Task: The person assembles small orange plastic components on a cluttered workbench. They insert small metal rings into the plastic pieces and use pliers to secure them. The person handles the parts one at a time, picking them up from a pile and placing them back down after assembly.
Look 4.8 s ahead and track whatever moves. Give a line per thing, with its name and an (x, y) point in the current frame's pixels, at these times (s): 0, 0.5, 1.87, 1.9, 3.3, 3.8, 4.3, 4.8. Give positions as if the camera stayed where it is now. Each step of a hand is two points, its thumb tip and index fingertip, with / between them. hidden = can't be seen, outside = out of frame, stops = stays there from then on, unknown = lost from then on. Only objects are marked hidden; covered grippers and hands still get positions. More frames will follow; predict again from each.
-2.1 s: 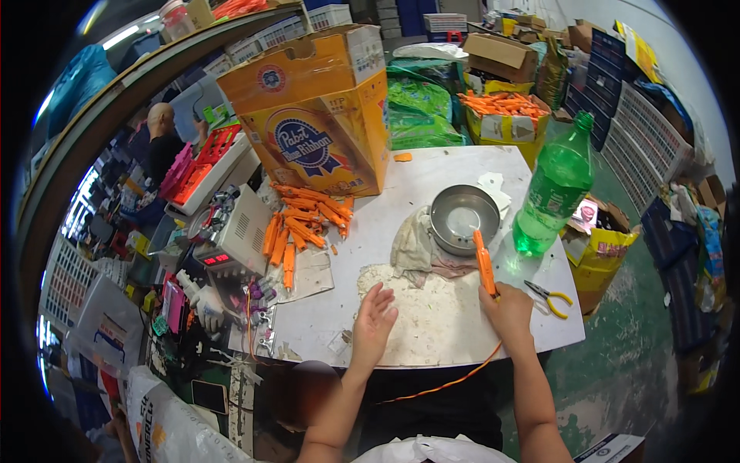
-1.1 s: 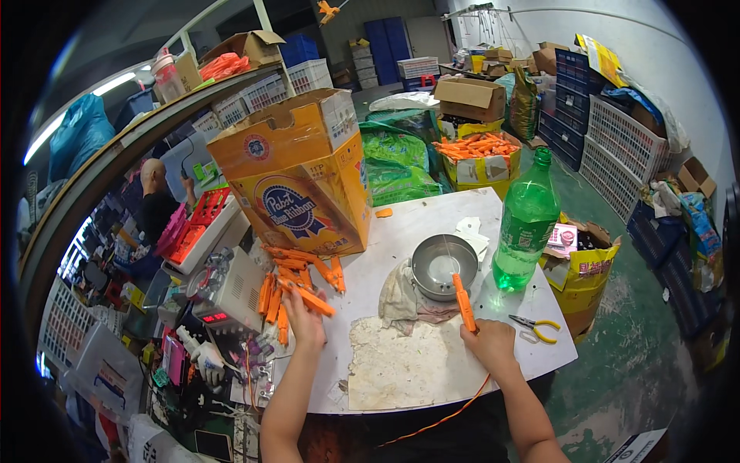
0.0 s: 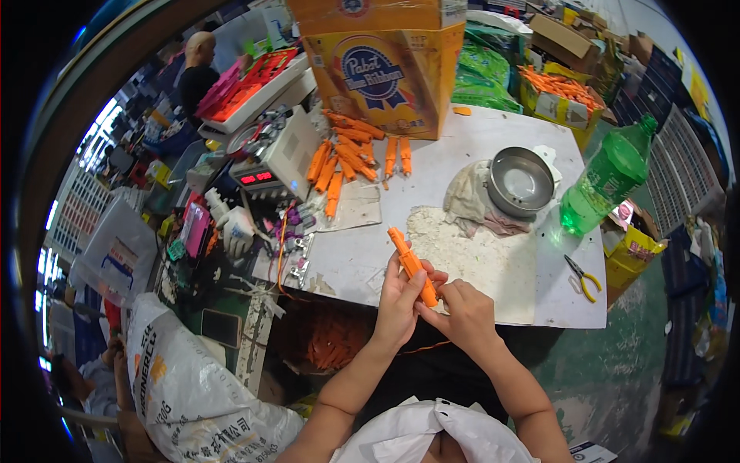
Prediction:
orange plastic component: (413, 267) (510, 230) (523, 230) (523, 230) hidden hidden hidden hidden
orange plastic component: (406, 156) (406, 156) (418, 157) (418, 154) (442, 253) (532, 231) stops
orange plastic component: (391, 157) (391, 157) (391, 157) (391, 157) (391, 157) (385, 157) (405, 181) (422, 289)
orange cable with yellow connector: (428, 347) (464, 337) (474, 345) (474, 345) (440, 343) (477, 342) stops
left hand: (421, 272)/(412, 244) (470, 262)/(454, 228) (409, 164)/(415, 159) (413, 165)/(418, 159) (458, 264)/(425, 223) (382, 161)/(389, 156) (404, 171)/(406, 166) (425, 302)/(423, 270)
right hand: (420, 307)/(442, 297) (500, 263)/(512, 268) (515, 256)/(523, 267) (515, 256)/(523, 267) (445, 289)/(461, 288) (524, 258)/(532, 270) (522, 258)/(529, 271) (520, 254)/(527, 265)

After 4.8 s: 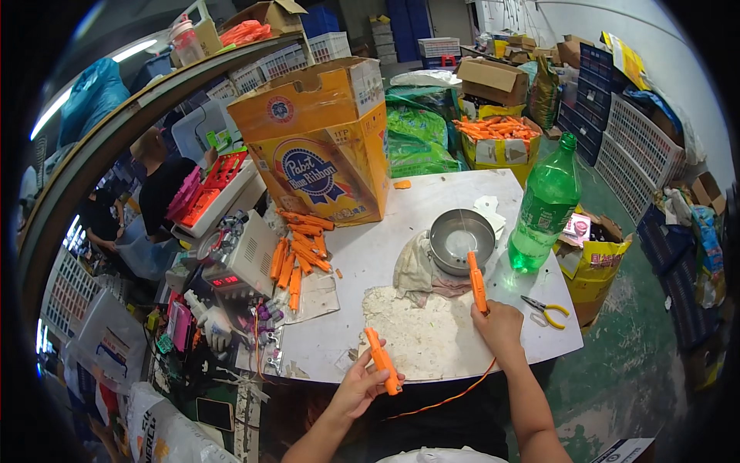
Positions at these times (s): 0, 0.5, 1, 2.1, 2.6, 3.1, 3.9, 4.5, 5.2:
orange plastic component: (478, 284) (379, 344) hidden hidden hidden hidden hidden hidden hidden
orange plastic component: (383, 361) (376, 404) (386, 322) (480, 284) (479, 285) (478, 285) (512, 316) (489, 331) (429, 364)
orange plastic component: hidden hidden hidden hidden (344, 317) (393, 381) (374, 330) (356, 323) (356, 323)
orange cable with yellow connector: (449, 399) (429, 403) (403, 398) (451, 395) (448, 401) (453, 400) (459, 415) (452, 426) (440, 436)
left hand: (387, 372)/(384, 344) (403, 427)/(389, 372) (412, 333)/(381, 301) (307, 255)/(314, 247) (332, 301)/(345, 301) (390, 386)/(397, 366) (378, 345)/(363, 318) (408, 352)/(397, 325) (440, 374)/(434, 346)
right hand: (475, 308)/(486, 314) (398, 368)/(407, 355) (408, 353)/(422, 347) (478, 311)/(488, 318) (476, 310)/(485, 316) (477, 308)/(487, 315) (511, 342)/(521, 349) (493, 359)/(500, 365) (493, 383)/(489, 380)

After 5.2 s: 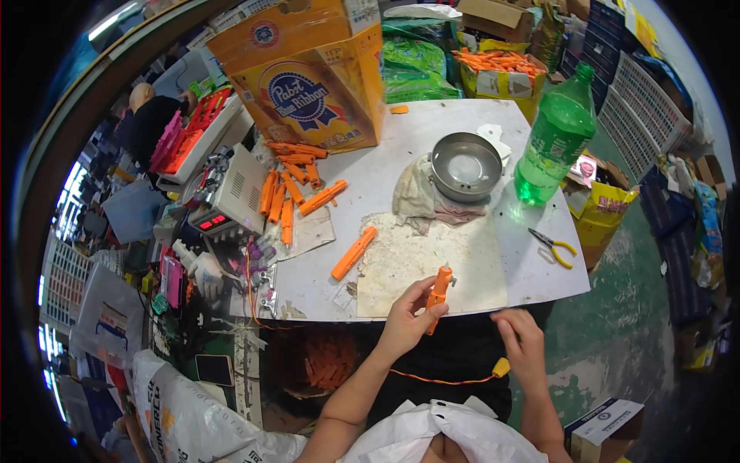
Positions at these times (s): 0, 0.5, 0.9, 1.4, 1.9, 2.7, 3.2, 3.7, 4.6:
orange plastic component: (438, 297) (430, 294) (434, 288) (419, 301) (428, 319) (414, 334) (432, 322) (431, 322) (421, 312)
yellow-handled pliers: (553, 245) (553, 245) (553, 245) (550, 244) (514, 266) (485, 288) stops
left hand: (447, 309)/(439, 278) (437, 310)/(430, 280) (439, 302)/(435, 270) (407, 275)/(428, 271) (430, 281)/(449, 293) (435, 300)/(450, 320) (430, 274)/(451, 289) (431, 274)/(452, 291) (413, 270)/(439, 289)
right hand: (502, 322)/(498, 317) (447, 283)/(441, 287) (448, 280)/(446, 279) (548, 257)/(559, 255) (519, 274)/(512, 287) (495, 289)/(500, 281) (473, 296)/(486, 294) (473, 292)/(486, 293) (493, 288)/(507, 314)

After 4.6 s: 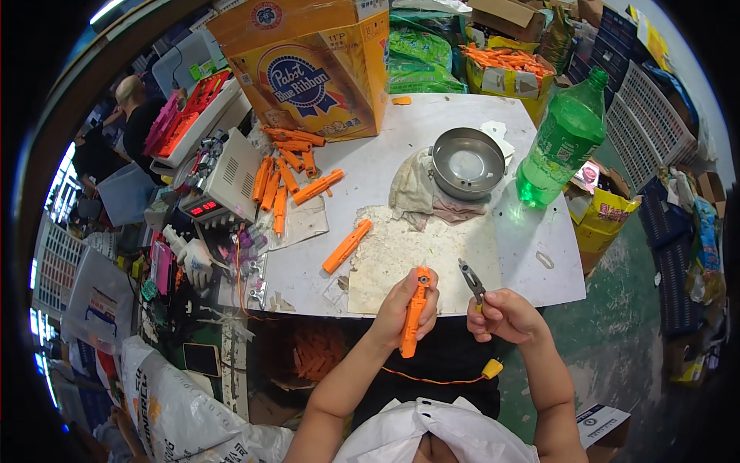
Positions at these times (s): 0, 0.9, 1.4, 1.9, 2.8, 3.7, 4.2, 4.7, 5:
orange plastic component: (414, 313) (415, 309) (397, 307) (397, 311) (404, 249) (405, 259) stops
yellow-handled pliers: (478, 291) (454, 313) (474, 310) (470, 307) (493, 283) (481, 256) stops
small dark metal ring: hidden hidden (418, 294) (424, 306) hidden (439, 291) (445, 311) stops
left hand: (407, 268)/(433, 289) (433, 297)/(442, 284) (409, 295)/(420, 292) (418, 305)/(423, 301) (416, 265)/(402, 246) (434, 289)/(435, 291) (442, 313)/(434, 315) stops
right hand: (489, 291)/(502, 318) (469, 311)/(487, 337) (468, 329)/(483, 323) (481, 319)/(494, 310) (497, 296)/(507, 291) (474, 280)/(481, 270) (450, 317)/(453, 311) stops

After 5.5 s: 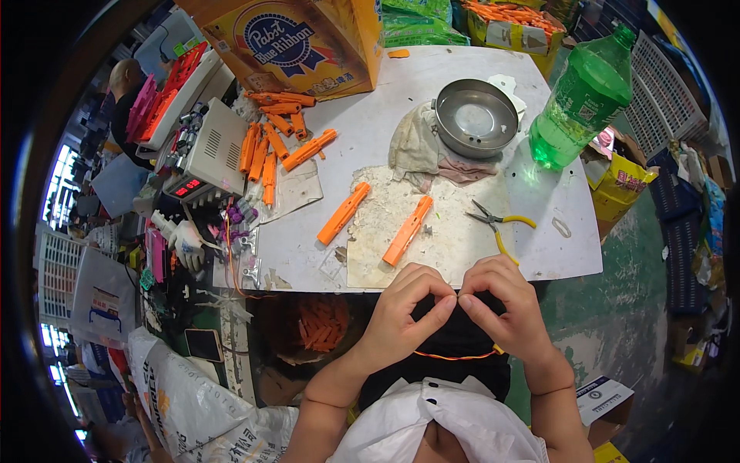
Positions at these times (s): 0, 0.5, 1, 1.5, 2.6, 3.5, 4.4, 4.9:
orange plastic component: (408, 230) (408, 230) (414, 222) (443, 275) (440, 294) (404, 293) (423, 300) (425, 300)
small dark metal ring: (457, 294) (455, 287) (479, 278) (458, 239) (469, 242) hidden (429, 257) (429, 260)
left hand: (453, 303)/(446, 299) (452, 294)/(445, 291) (410, 242)/(399, 224) (428, 270)/(449, 246) (427, 285)/(454, 267) (393, 285)/(420, 268) (416, 293)/(440, 276) (418, 294)/(440, 276)
right hand: (462, 303)/(468, 293) (461, 298)/(466, 292) (480, 285)/(484, 280) (462, 250)/(470, 242) (467, 249)/(476, 243) (441, 239)/(433, 228) (443, 257)/(434, 249) (443, 265)/(435, 253)

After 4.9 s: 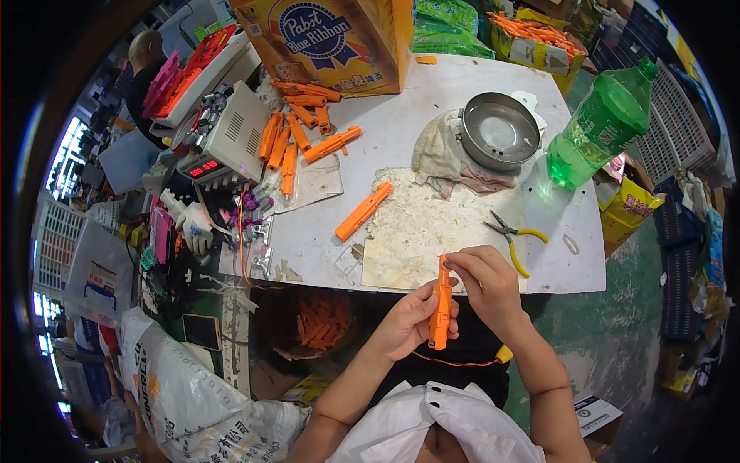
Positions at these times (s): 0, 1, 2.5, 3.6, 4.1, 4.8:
orange plastic component: (442, 302) (436, 301) (444, 319) (440, 303) (440, 303) (418, 282)
yellow-handled pliers: (512, 233) (512, 233) (512, 233) (512, 233) (524, 247) (457, 313)
left hand: (433, 296)/(454, 281) (439, 308)/(440, 278) (443, 335)/(443, 305) (424, 266)/(445, 279) (424, 272)/(444, 288) (422, 279)/(424, 276)
right hand: (459, 270)/(453, 258) (462, 278)/(459, 279) (456, 319)/(458, 331) (507, 261)/(528, 251) (531, 260)/(516, 281) (452, 329)/(452, 322)

